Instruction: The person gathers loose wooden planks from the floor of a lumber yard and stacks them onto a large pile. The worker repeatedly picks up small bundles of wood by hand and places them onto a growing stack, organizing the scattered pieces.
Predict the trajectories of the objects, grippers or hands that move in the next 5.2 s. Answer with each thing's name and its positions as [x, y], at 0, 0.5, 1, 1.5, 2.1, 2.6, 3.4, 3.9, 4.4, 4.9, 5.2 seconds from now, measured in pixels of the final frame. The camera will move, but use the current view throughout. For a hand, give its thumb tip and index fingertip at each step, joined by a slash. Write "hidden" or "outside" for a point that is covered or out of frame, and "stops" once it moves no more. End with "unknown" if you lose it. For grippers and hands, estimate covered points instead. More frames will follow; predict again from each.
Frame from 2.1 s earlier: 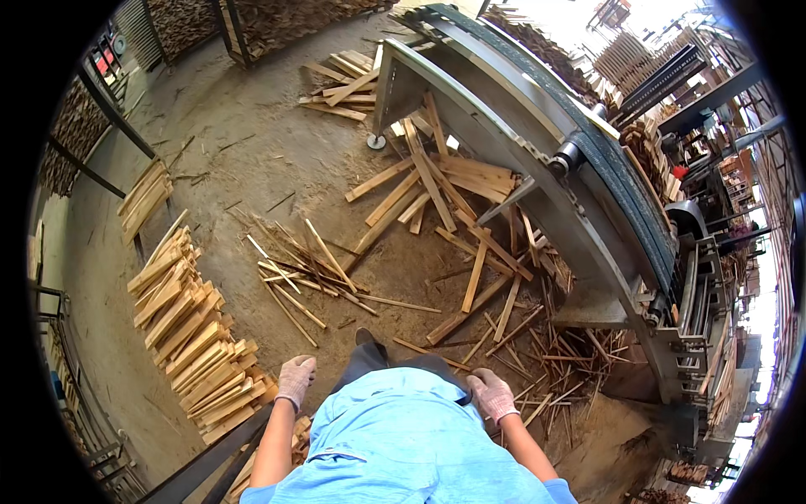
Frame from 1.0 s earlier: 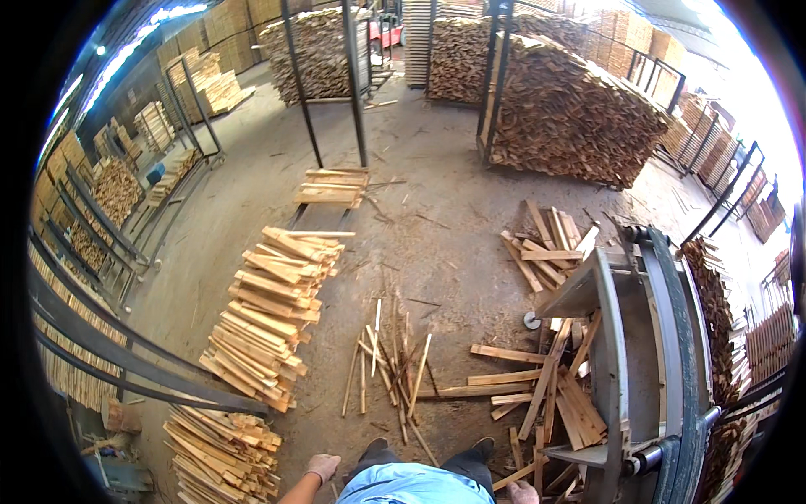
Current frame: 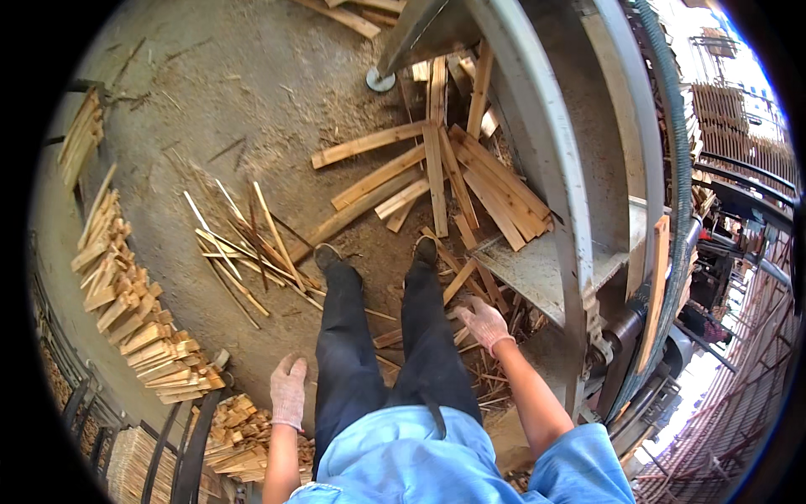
bundle of wooden planks: [501, 186] [501, 186] [506, 197] [489, 213] [470, 263] [327, 210] [309, 212] stops
bunch of thin dark and pale strips: hidden hidden hidden hidden hidden [342, 182] [329, 185] [329, 185] [321, 185] [326, 196] [328, 212]
left hand: [300, 360]/[299, 354] [406, 317]/[406, 316] [455, 236]/[450, 237] [478, 216]/[487, 223] [469, 305]/[459, 291] [354, 265]/[354, 254] [322, 234]/[313, 234] [320, 223]/[294, 214] [352, 198]/[338, 205] [339, 202]/[336, 208] [330, 211]/[324, 215]
right hand: [457, 311]/[467, 300] [479, 233]/[490, 225] [529, 179]/[535, 181] [501, 203]/[498, 205] [478, 289]/[492, 284] [357, 238]/[360, 231] [344, 241]/[349, 225] [350, 218]/[358, 209] [350, 223]/[355, 217] [373, 233]/[378, 231] [359, 251]/[365, 247]

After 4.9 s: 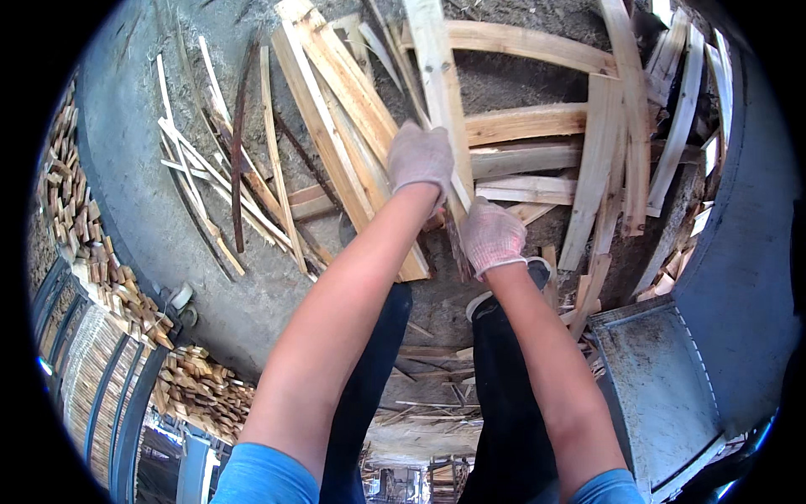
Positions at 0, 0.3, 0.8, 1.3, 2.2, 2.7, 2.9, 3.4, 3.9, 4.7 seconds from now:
bundle of wooden planks: [346, 132] [346, 132] [346, 132] [346, 132] [346, 132] [357, 125] [369, 131] [369, 131] [369, 131] [368, 112]
bunch of thin dark and pale strips: [413, 113] [405, 150] [226, 171] [224, 155] stops
pale knotty plank: [441, 101] [453, 121] [426, 80] [426, 80] [426, 80] [426, 80] [426, 80] [426, 80] [426, 80] hidden
greyish wooden plank: [594, 170] [594, 170] [587, 149] [574, 157] [419, 118] [410, 122] [408, 114] [408, 114] [408, 114] hidden
tan wooden plank: hidden hidden [610, 159] [616, 139] [628, 85] [472, 119] [472, 119] [472, 119] [472, 119] hidden
long yellowish plank: [523, 40] [523, 40] [523, 40] [523, 40] [523, 40] [523, 40] [535, 46] [522, 50] [519, 111] [563, 136]
orange-toned plank: [523, 122] [523, 122] [523, 122] [523, 122] [523, 122] [523, 122] [523, 122] [532, 122] [522, 140] [563, 146]
left hand: [434, 135]/[421, 142] [409, 148]/[394, 148] [235, 213]/[210, 208] [379, 251]/[360, 217] [446, 187]/[422, 125] [437, 162]/[425, 118] [505, 181]/[508, 136] [490, 191]/[490, 159] [483, 178]/[490, 159] [453, 180]/[450, 153]
right hand: [471, 217]/[481, 216] [437, 254]/[449, 247] [564, 210]/[608, 217] [558, 203]/[584, 195] [613, 162]/[637, 152] [554, 137]/[574, 85] [585, 122]/[575, 51] [571, 110]/[582, 55] [585, 171]/[579, 103] [648, 200]/[652, 186]

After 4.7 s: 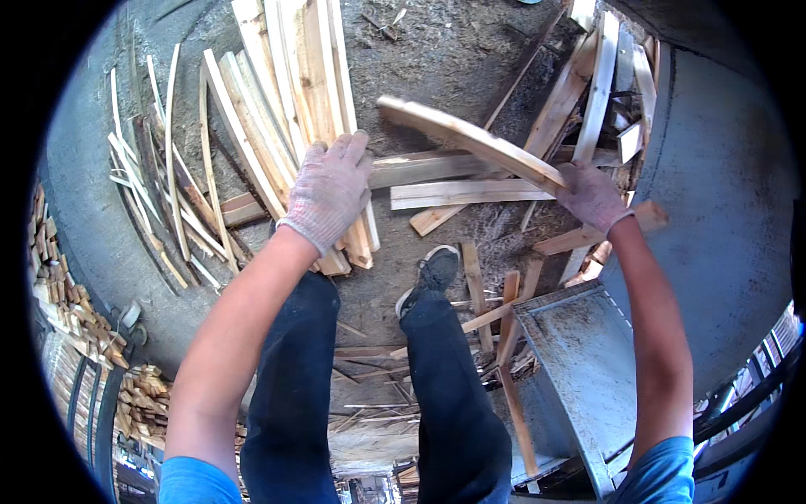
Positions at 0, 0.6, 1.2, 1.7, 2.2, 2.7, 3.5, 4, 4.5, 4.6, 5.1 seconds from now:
long yellowish plank: [472, 139] [291, 154] [300, 138] hidden hidden hidden hidden hidden hidden hidden hidden
orange-toned plank: [472, 147] [294, 174] [291, 149] hidden hidden hidden hidden hidden hidden hidden hidden
short tan plank: [602, 229] [602, 229] [454, 153] [322, 118] [322, 118] [322, 118] hidden hidden hidden hidden hidden
pair of pale planks: [472, 193] [472, 193] [472, 193] [497, 188] [515, 219] [494, 286] [356, 66] [356, 66] [356, 66] [356, 66] hidden
whitish wooden plank: [600, 88] [600, 88] [600, 88] [600, 88] [600, 88] [600, 88] [594, 110] [421, 108] [311, 108] [299, 110] [269, 115]
wide plank with a dark knot: [560, 94] [560, 94] [560, 94] [560, 94] [560, 94] [560, 94] [560, 94] [560, 94] [564, 96] [573, 102] [286, 150]
left hand: [367, 186]/[364, 161] [291, 138]/[282, 142] [341, 185]/[301, 135] [425, 222]/[437, 191] [446, 245]/[428, 212] [462, 344]/[427, 277] [361, 162]/[323, 113] [440, 143]/[422, 154] [324, 160]/[295, 154] [315, 162]/[290, 157] [274, 170]/[245, 158]
right hand: [562, 192]/[567, 178] [376, 197]/[392, 163] [454, 219]/[468, 204] [450, 185]/[466, 201] [460, 222]/[459, 229] [397, 362]/[427, 347] [567, 158]/[582, 164] [521, 162]/[522, 166] [524, 141]/[547, 147] [531, 155]/[541, 161] [364, 301]/[376, 256]

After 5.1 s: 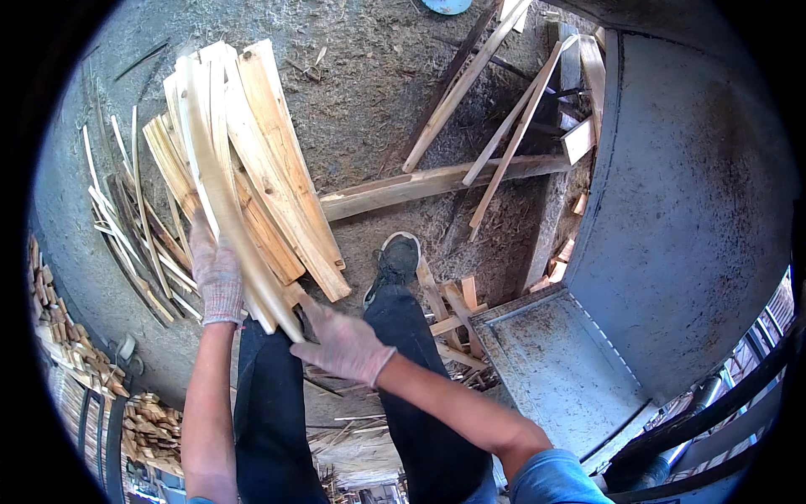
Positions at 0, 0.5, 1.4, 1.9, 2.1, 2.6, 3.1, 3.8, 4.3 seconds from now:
wide plank with a dark knot: [227, 208] [230, 186] [230, 186] [230, 186] [230, 186] [230, 186] [230, 186] [290, 170] [299, 185]
bunch of narrow wood strips: [514, 126] [521, 137] [422, 112] [440, 127] [401, 156] [152, 302] [133, 292] [125, 269] [125, 269]
thin pale wood strip: hidden hidden hidden [388, 104] [388, 104] [427, 99] [465, 116] [170, 169] [117, 238]
left hand: [223, 223]/[201, 212] [429, 147]/[403, 93] [427, 130]/[412, 113] [430, 148]/[421, 132] [391, 186]/[378, 157] [149, 300]/[155, 269] [127, 293]/[119, 293] [269, 311]/[246, 287] [193, 215]/[196, 214]
right hand: [311, 330]/[319, 288] [491, 137]/[513, 142] [435, 123]/[435, 114] [438, 133]/[417, 135] [388, 171]/[374, 179] [422, 116]/[411, 95] [418, 117]/[441, 104] [192, 293]/[175, 266] [317, 135]/[327, 145]

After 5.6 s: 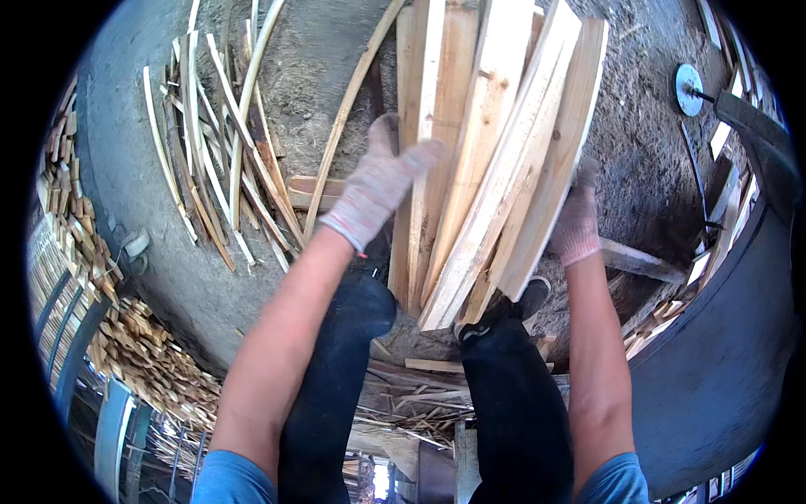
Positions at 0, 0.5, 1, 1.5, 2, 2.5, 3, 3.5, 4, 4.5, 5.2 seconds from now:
bundle of wooden planks: [485, 164] [484, 206] [642, 394] outside hidden hidden hidden hidden hidden hidden hidden
wide plank with a dark knot: [504, 170] [496, 204] [637, 393] outside hidden hidden hidden hidden hidden hidden hidden
left hand: [437, 137]/[398, 120] [442, 187]/[434, 164] [514, 480]/[439, 288] outside/[258, 451] unknown
right hand: [582, 160]/[539, 158] [529, 210]/[505, 199] [638, 437]/[607, 363] outside unknown

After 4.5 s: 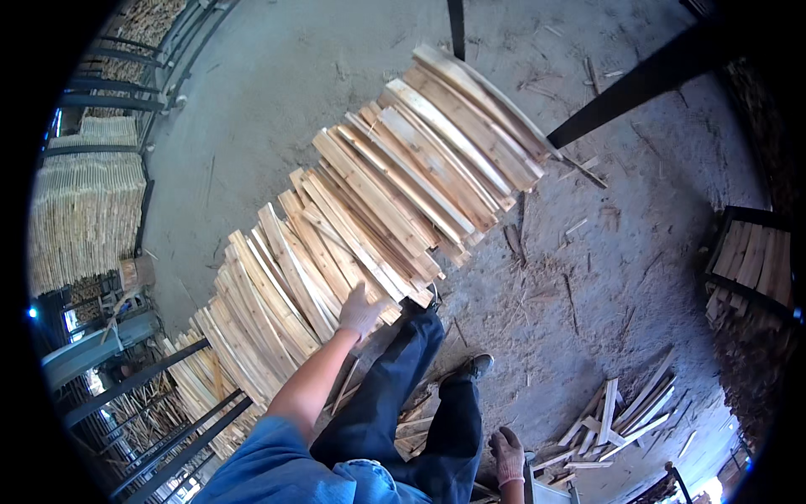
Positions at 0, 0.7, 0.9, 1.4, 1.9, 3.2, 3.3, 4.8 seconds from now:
left hand: [396, 298]/[367, 282] [396, 362]/[378, 369] [421, 340]/[412, 331] [549, 309]/[539, 291] [613, 356]/[616, 341] [706, 382]/[710, 370] [705, 385]/[709, 373] [612, 408]/[623, 402]
right hand: [497, 435]/[499, 431] [494, 472]/[503, 462] [498, 479]/[495, 471] [370, 446]/[364, 436] [461, 430]/[451, 418] [557, 442]/[542, 431] [568, 448]/[553, 439] [601, 419]/[589, 403]

